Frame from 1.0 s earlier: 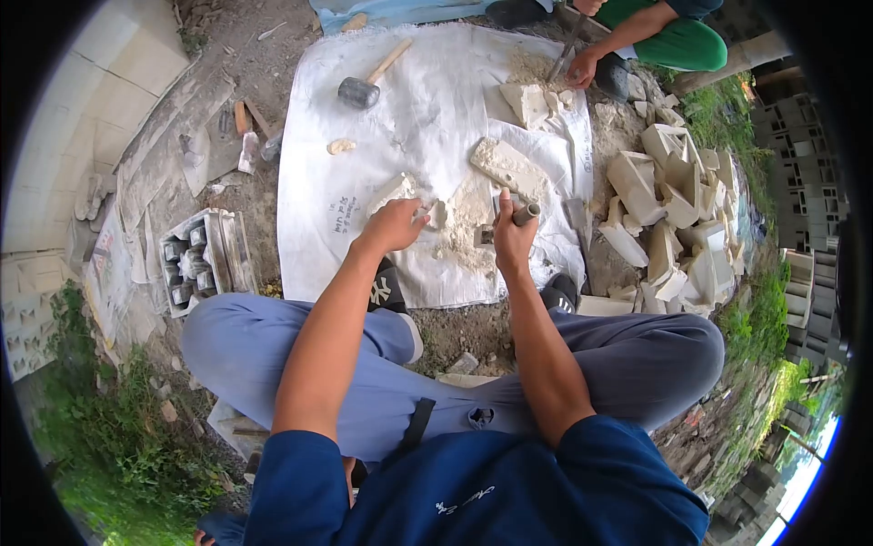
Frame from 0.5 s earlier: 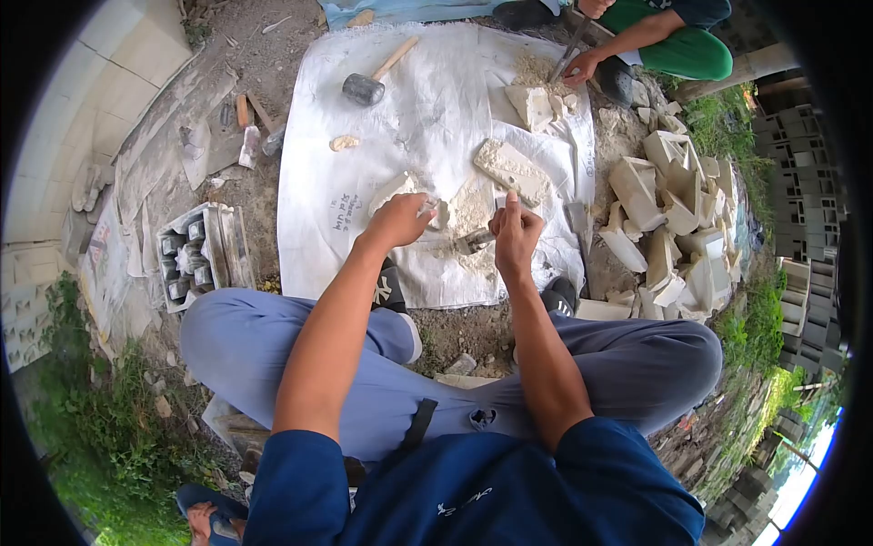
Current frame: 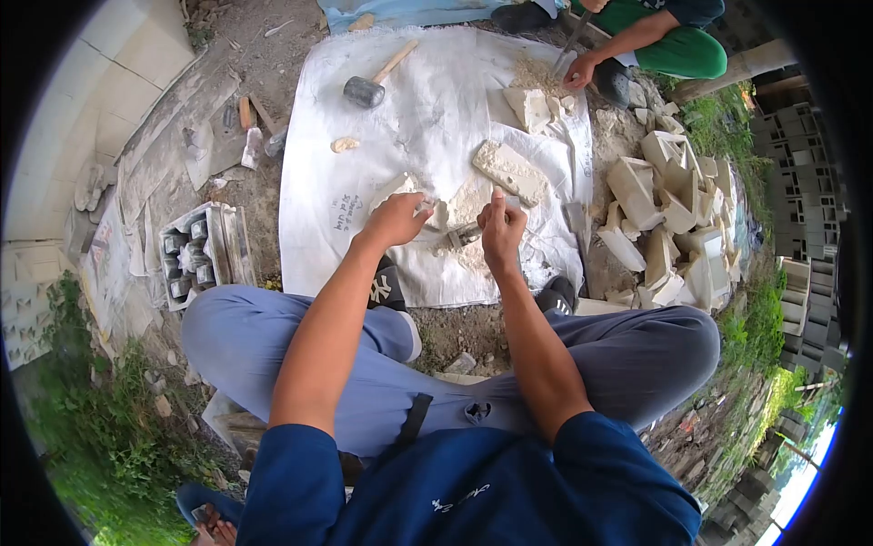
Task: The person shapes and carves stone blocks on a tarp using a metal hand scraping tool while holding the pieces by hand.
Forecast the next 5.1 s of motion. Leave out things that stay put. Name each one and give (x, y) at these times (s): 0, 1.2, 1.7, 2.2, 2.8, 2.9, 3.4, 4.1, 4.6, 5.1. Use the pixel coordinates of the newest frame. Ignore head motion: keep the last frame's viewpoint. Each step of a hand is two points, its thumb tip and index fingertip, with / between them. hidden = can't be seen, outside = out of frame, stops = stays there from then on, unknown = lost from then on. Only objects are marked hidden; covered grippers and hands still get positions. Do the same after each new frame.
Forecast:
right hand: (493, 187)/(488, 224) (482, 180)/(479, 213) (482, 185)/(483, 213) (481, 190)/(484, 221) (475, 188)/(483, 220) (471, 183)/(481, 217) (468, 184)/(479, 217) (462, 204)/(469, 230) (458, 208)/(465, 235) (466, 204)/(475, 232)

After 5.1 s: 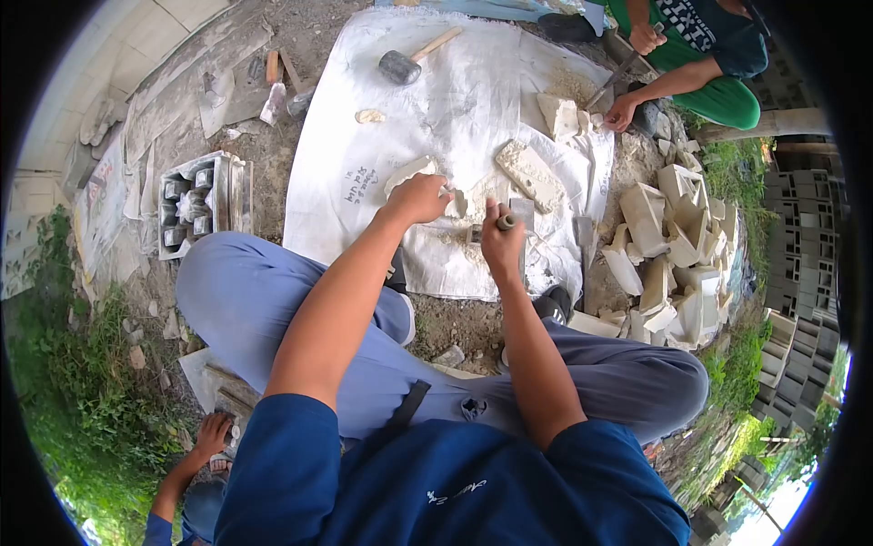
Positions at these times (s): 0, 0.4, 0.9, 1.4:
metal hammer with pipe handle: (494, 227) (509, 222) (514, 216) (514, 214)
right hand: (490, 198)/(493, 228) (512, 187)/(507, 220) (508, 184)/(507, 217) (505, 183)/(504, 216)

